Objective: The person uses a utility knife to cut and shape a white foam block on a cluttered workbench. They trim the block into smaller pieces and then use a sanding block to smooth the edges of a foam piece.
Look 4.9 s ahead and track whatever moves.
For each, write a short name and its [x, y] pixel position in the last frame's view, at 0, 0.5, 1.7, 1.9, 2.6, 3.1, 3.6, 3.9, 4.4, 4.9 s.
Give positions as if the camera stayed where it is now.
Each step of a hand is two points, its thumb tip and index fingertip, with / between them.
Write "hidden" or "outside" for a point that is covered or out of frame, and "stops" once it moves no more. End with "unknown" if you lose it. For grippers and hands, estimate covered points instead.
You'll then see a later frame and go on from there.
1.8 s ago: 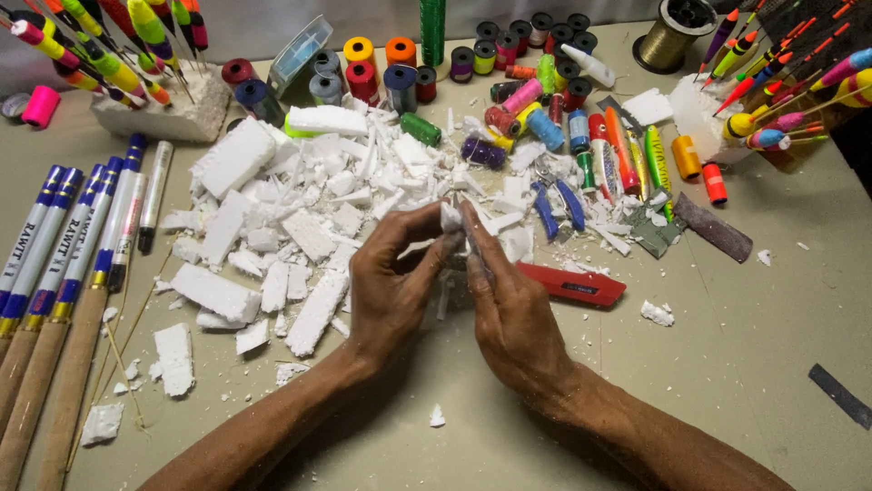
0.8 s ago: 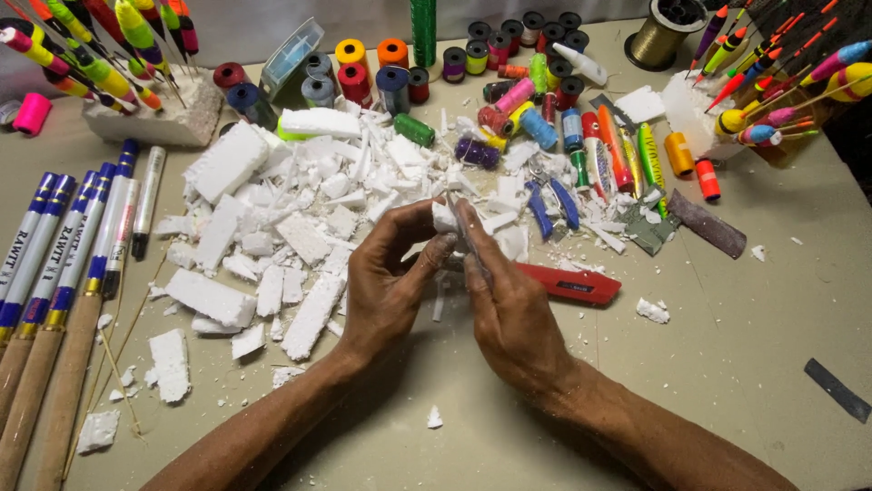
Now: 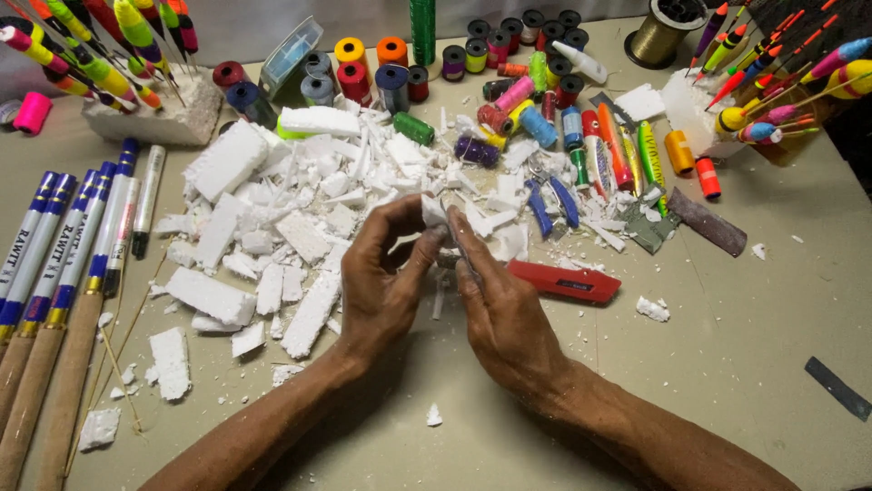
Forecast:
small white foam piece: [433, 213] [426, 217] [461, 239] [457, 234] [466, 240] [469, 245] [452, 220] [452, 222] [453, 223] [461, 232]
gray sandpaper strip: [462, 247] [484, 222] [474, 238] [473, 239] [477, 236] [483, 227] [471, 241] [472, 243] [472, 244] [476, 236]
left hand: [443, 241]/[440, 214] [432, 228]/[410, 172] [466, 257]/[452, 215] [469, 260]/[455, 228] [470, 265]/[465, 234] [468, 262]/[468, 228] [456, 245]/[445, 201] [461, 249]/[445, 205] [463, 250]/[451, 210] [471, 264]/[464, 226]
right hand: [460, 273]/[459, 211] [482, 249]/[481, 190] [468, 255]/[456, 200] [468, 255]/[457, 200] [473, 258]/[463, 198] stops

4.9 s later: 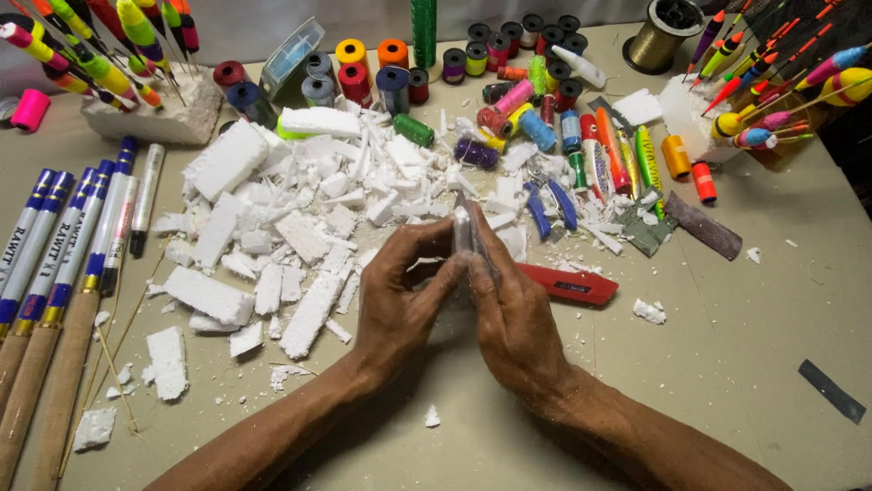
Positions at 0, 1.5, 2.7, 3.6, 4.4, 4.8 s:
small white foam piece: [462, 232] [461, 229] [475, 249] [456, 228] [453, 220] [475, 239]
gray sandpaper strip: [477, 236] [477, 238] [485, 230] [474, 243] [472, 244] [497, 216]
left hand: [471, 263]/[465, 225] [466, 260]/[457, 211] [473, 269]/[473, 225] [466, 252]/[453, 212] [461, 248]/[453, 210] [476, 267]/[469, 227]

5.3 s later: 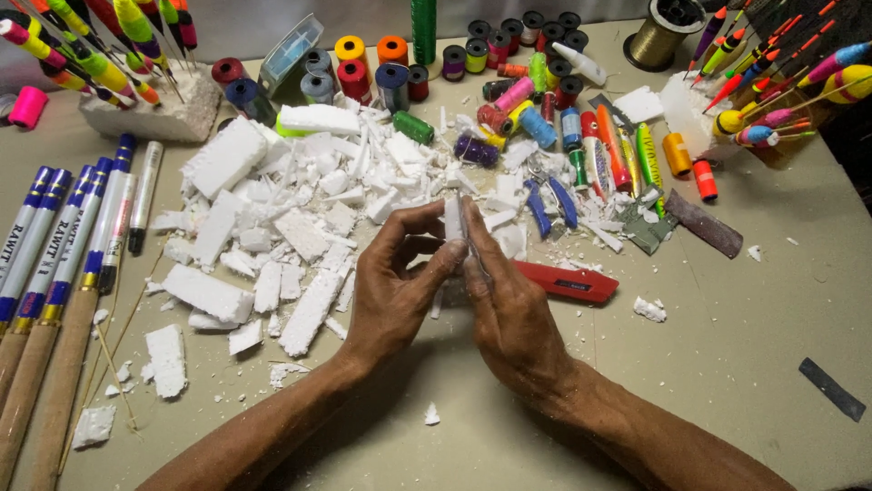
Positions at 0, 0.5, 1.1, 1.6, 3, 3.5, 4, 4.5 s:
gray sandpaper strip: [471, 243] [475, 236] [487, 232] [468, 248] [471, 251] [471, 253] [492, 219] [463, 256]
left hand: [462, 251]/[451, 209] [470, 258]/[456, 211] [462, 249]/[447, 208] [452, 246]/[437, 205] [456, 246]/[458, 225] [465, 249]/[462, 234] [455, 246]/[455, 228] [452, 246]/[453, 231]

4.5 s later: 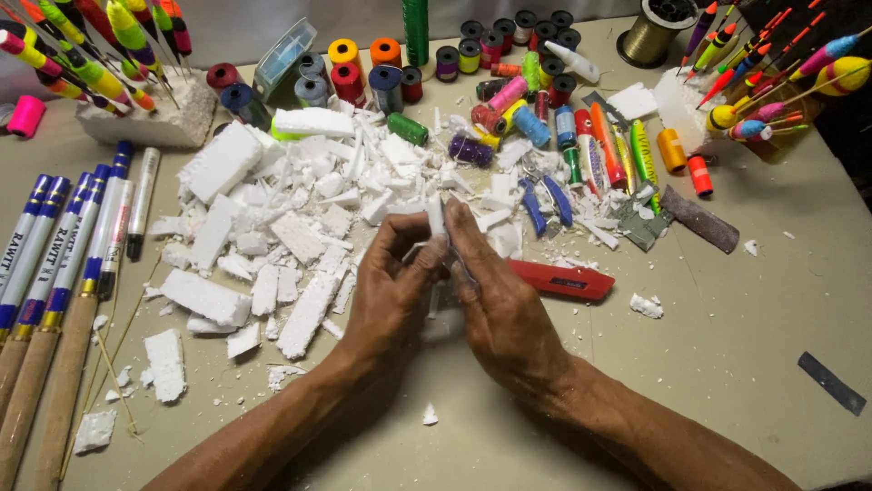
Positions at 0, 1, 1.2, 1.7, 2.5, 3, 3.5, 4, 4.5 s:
small white foam piece: [437, 222] [437, 217] [447, 223] [451, 226] [432, 224] [458, 245] [441, 230] [455, 241] [456, 245]
gray sandpaper strip: [458, 254] [477, 240] [462, 246] [489, 219] [454, 253] [489, 219] [459, 250] [462, 241] [463, 242]
left hand: [447, 244]/[448, 230] [438, 235]/[433, 196] [455, 250]/[452, 211] [448, 243]/[445, 200] [436, 237]/[434, 201] [452, 253]/[452, 213] [438, 240]/[436, 198] [454, 256]/[450, 212] [456, 262]/[454, 215]
right hand: [462, 266]/[450, 202] [467, 267]/[455, 206] [463, 265]/[452, 203] [488, 243]/[479, 186] [458, 272]/[443, 212] [484, 245]/[473, 182] [463, 267]/[446, 207] [461, 265]/[448, 204] [466, 261]/[453, 199]

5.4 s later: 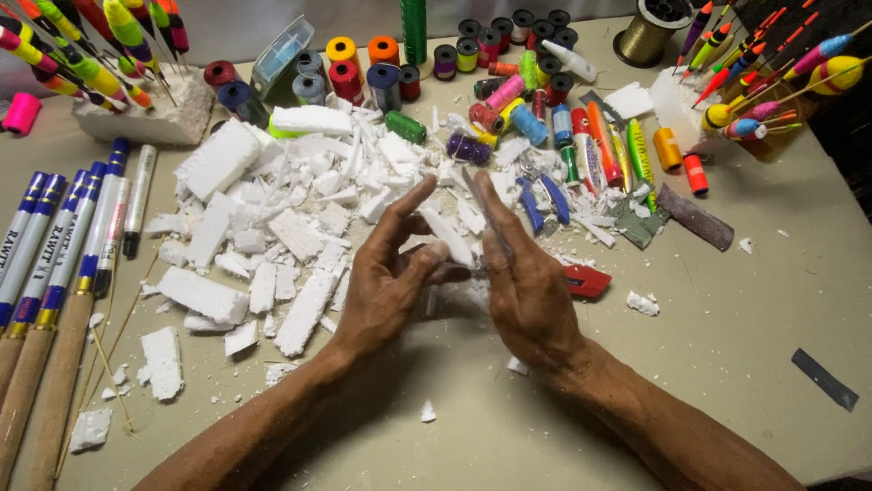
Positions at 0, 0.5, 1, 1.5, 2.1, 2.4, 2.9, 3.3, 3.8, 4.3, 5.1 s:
small white foam piece: [447, 236] [437, 220] [442, 229] [437, 230] [440, 232] [446, 234] [446, 234] [443, 230] [450, 240] [462, 253] [443, 225]
gray sandpaper strip: [486, 215] [480, 227] [467, 243] [462, 244] [474, 225] [464, 245] [466, 247] [468, 232] [464, 241] [476, 223] [461, 237]
left hand: [442, 246]/[431, 182] [436, 237]/[423, 222] [439, 237]/[432, 204] [441, 241]/[434, 208] [438, 238]/[431, 200] [446, 240]/[444, 201] [448, 245]/[447, 206] [443, 237]/[439, 194] [447, 244]/[447, 208] [456, 256]/[458, 219] [455, 241]/[455, 203]
right hand: [479, 248]/[463, 188] [471, 261]/[452, 202] [469, 260]/[451, 205] [462, 259]/[445, 203] [474, 247]/[457, 188] [465, 259]/[450, 198] [467, 257]/[452, 197] [473, 256]/[456, 196] [469, 256]/[449, 197] [484, 244]/[465, 185] [466, 256]/[449, 195]

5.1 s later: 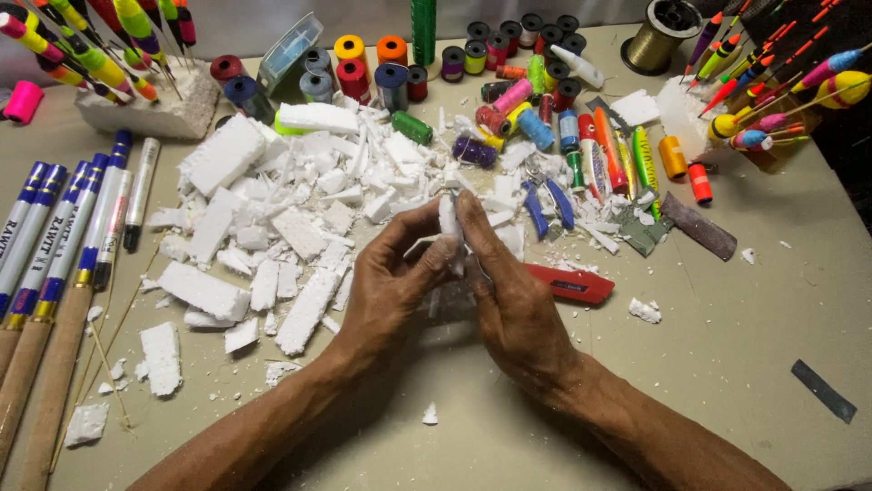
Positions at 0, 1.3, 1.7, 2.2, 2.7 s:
gray sandpaper strip: [467, 240] [466, 245] [487, 223] [473, 246] [472, 239]
left hand: [462, 244]/[462, 206] [450, 242]/[449, 218] [447, 242]/[444, 213] [455, 245]/[450, 221] [463, 246]/[464, 222]
right hand: [472, 259]/[457, 198] [468, 267]/[457, 202] [493, 257]/[481, 191] [471, 265]/[459, 201] [481, 260]/[467, 195]

